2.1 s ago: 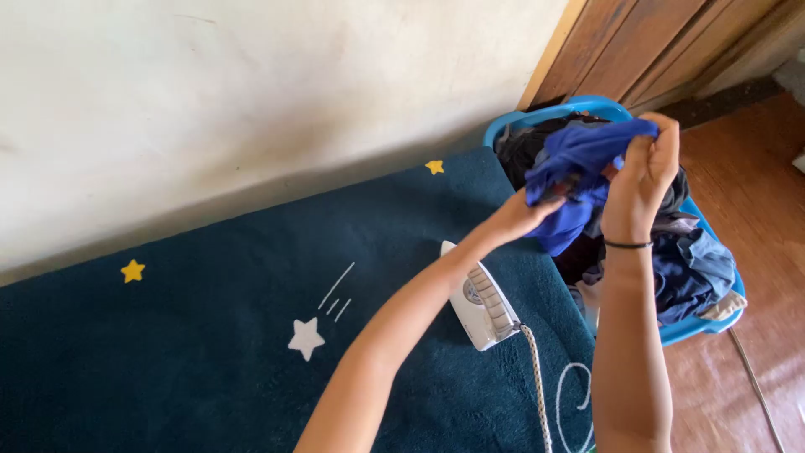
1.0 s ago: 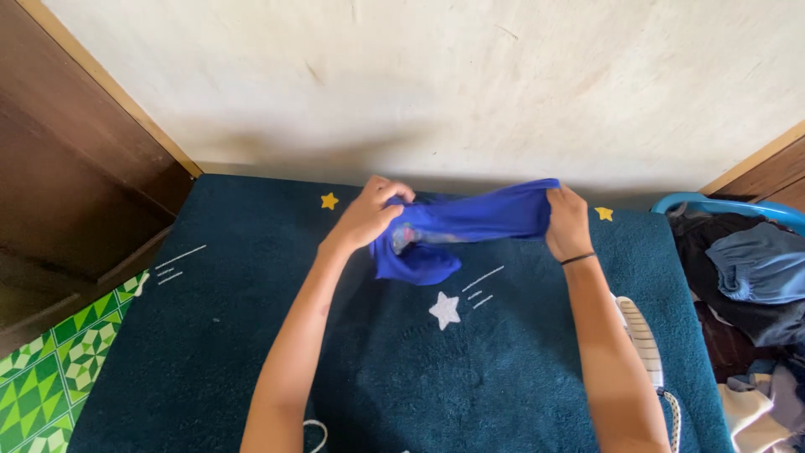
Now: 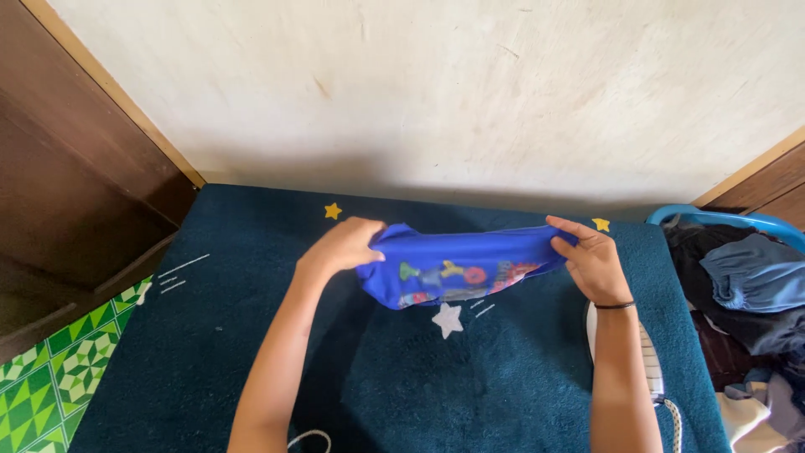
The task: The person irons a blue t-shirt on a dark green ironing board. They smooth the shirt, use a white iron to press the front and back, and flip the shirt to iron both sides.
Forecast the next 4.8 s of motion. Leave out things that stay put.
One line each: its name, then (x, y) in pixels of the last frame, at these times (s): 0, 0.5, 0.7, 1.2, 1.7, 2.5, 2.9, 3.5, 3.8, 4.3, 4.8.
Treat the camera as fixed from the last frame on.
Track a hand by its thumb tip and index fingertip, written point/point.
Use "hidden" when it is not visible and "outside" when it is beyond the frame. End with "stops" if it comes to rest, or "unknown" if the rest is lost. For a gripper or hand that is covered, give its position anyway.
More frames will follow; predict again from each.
blue printed t-shirt: (459, 262) (482, 149) (441, 212) (428, 282) (438, 287) (454, 170) (444, 274) (443, 295) (443, 295) (438, 288) (436, 290)
white clothes iron: (635, 355) (635, 355) (635, 355) (635, 355) (635, 355) (635, 355) (635, 355) (635, 355) (628, 357) (545, 317) (533, 305)
left hand: (385, 258)/(386, 241) (353, 147)/(373, 112) (324, 235)/(351, 247) (355, 314)/(360, 310) (393, 201)/(367, 205) (374, 96)/(345, 91) (351, 337)/(386, 308) (378, 323)/(386, 318) (434, 263)/(439, 261) (502, 220)/(500, 214) (507, 218)/(498, 211)
right hand: (554, 241)/(553, 224) (629, 168)/(625, 159) (554, 273)/(546, 272) (508, 276)/(503, 276) (521, 235)/(509, 227) (595, 167)/(609, 148) (562, 331)/(554, 324) (614, 350)/(638, 330) (629, 347)/(634, 365) (541, 314)/(537, 317) (526, 305)/(526, 300)

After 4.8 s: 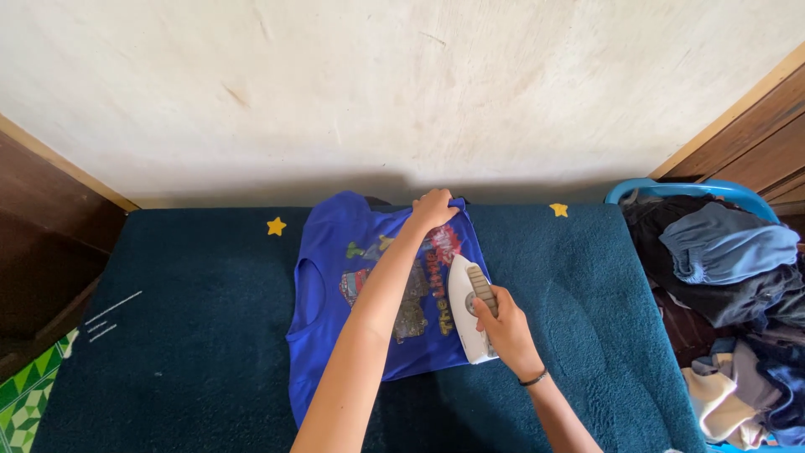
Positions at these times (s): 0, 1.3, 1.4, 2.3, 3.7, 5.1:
white clothes iron: (474, 308) (481, 289) (484, 298) (484, 291) (466, 261) (461, 234)
left hand: (458, 208)/(449, 201) (460, 202)/(457, 196) (460, 200)/(455, 199) (377, 211)/(374, 209) (360, 213)/(350, 208) (410, 238)/(406, 214)
right hand: (477, 302)/(479, 295) (476, 276)/(476, 248) (479, 287)/(480, 258) (478, 281)/(476, 252) (464, 246)/(461, 223) (457, 216)/(458, 194)

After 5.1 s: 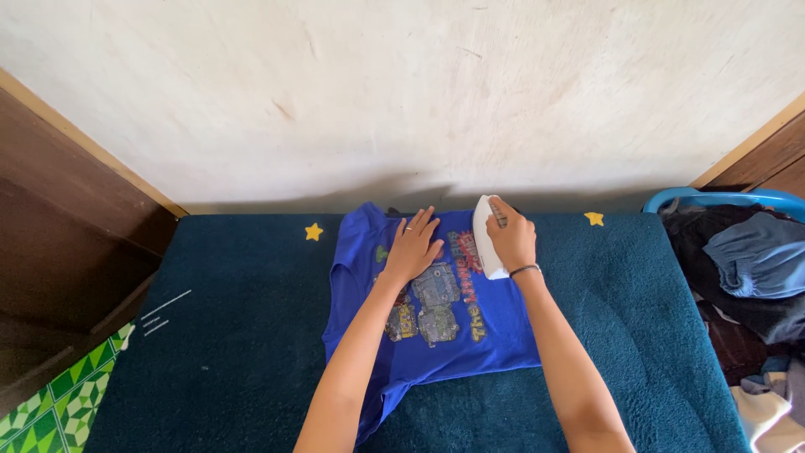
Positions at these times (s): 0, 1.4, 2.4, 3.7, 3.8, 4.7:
white clothes iron: (496, 237) (500, 340) (455, 349) (423, 347) (408, 347) (353, 347)
left hand: (442, 241)/(438, 218) (342, 322)/(330, 336) (333, 322)/(327, 334) (329, 330)/(320, 338) (330, 332)/(321, 338) (326, 327)/(322, 329)
right hand: (489, 221)/(491, 199) (509, 341)/(495, 322) (465, 354)/(451, 333) (424, 353)/(412, 332) (410, 351)/(398, 330) (354, 353)/(342, 330)

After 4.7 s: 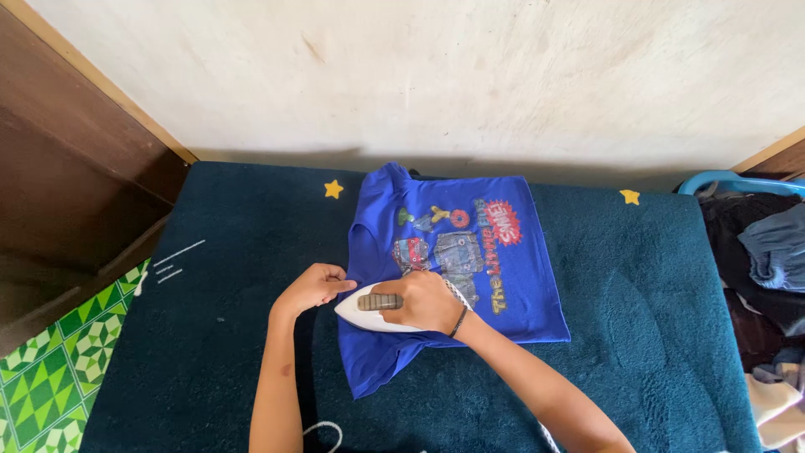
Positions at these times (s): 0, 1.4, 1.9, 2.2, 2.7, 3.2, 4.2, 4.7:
white clothes iron: (382, 308) (381, 307) (410, 297) (422, 299) (441, 294) (450, 292) (472, 280) (445, 269)
left hand: (351, 287)/(346, 289) (341, 279)/(332, 294) (349, 295)/(335, 297) (348, 280)/(332, 279) (374, 284)/(381, 276) (366, 207)/(348, 219) (362, 197)/(353, 192) (357, 200)/(348, 192)
right hand: (384, 314)/(372, 291) (381, 310)/(373, 289) (409, 298)/(405, 276) (423, 300)/(417, 279) (444, 294)/(440, 275) (451, 291)/(449, 268) (474, 280)/(472, 259) (444, 266)/(443, 248)

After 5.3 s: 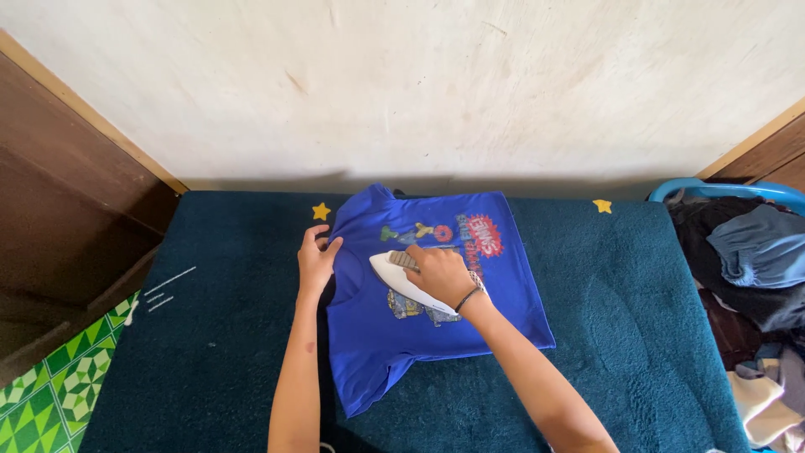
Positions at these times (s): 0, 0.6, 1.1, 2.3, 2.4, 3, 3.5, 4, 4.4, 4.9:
white clothes iron: (411, 278) (403, 279) (427, 316) (415, 290) (422, 296) (421, 270) (439, 285) (450, 287) (439, 260) (470, 293)
left hand: (340, 240)/(328, 229) (332, 237)/(327, 232) (331, 238)/(339, 228) (330, 240)/(335, 236) (344, 247)/(346, 241) (388, 265)/(383, 242) (389, 266)/(383, 243) (390, 266)/(384, 244) (391, 266)/(392, 245) (399, 256)/(402, 248)
right hand: (404, 272)/(412, 257) (404, 266)/(393, 254) (431, 309)/(416, 294) (409, 277)/(398, 260) (418, 286)/(409, 266) (420, 252)/(411, 235) (440, 270)/(430, 251) (451, 274)/(443, 254) (435, 244)/(429, 225) (473, 284)/(464, 262)

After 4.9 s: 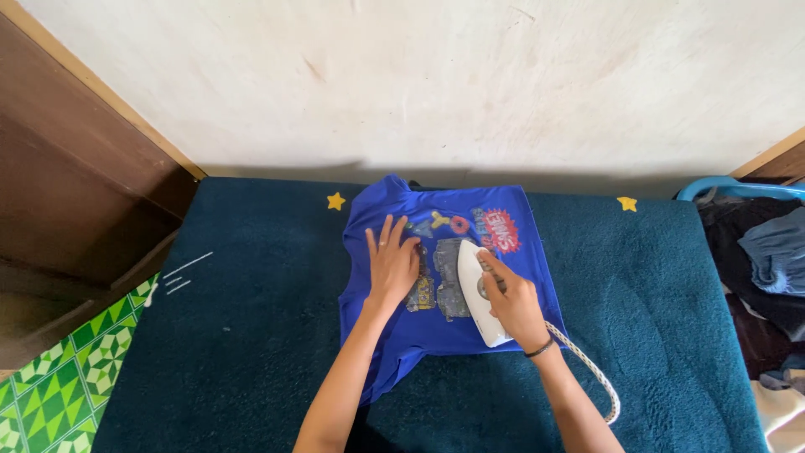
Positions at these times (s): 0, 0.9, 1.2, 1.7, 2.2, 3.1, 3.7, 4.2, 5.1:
white clothes iron: (485, 291) (477, 251) (484, 259) (491, 270) (488, 238) (511, 236) (513, 223) (486, 246) (457, 246)
left hand: (414, 249)/(417, 241) (465, 185)/(462, 182) (466, 186)/(463, 184) (491, 192)/(487, 187) (489, 188)/(488, 185) (423, 192)/(417, 191) (417, 197)/(413, 192) (417, 194)/(414, 190) (417, 187)/(414, 187)
right hand: (489, 281)/(480, 258) (474, 233)/(471, 213) (482, 243)/(477, 223) (492, 258)/(488, 234) (487, 215)/(487, 195) (510, 214)/(511, 195) (518, 200)/(515, 184) (487, 225)/(482, 208) (456, 226)/(450, 211)

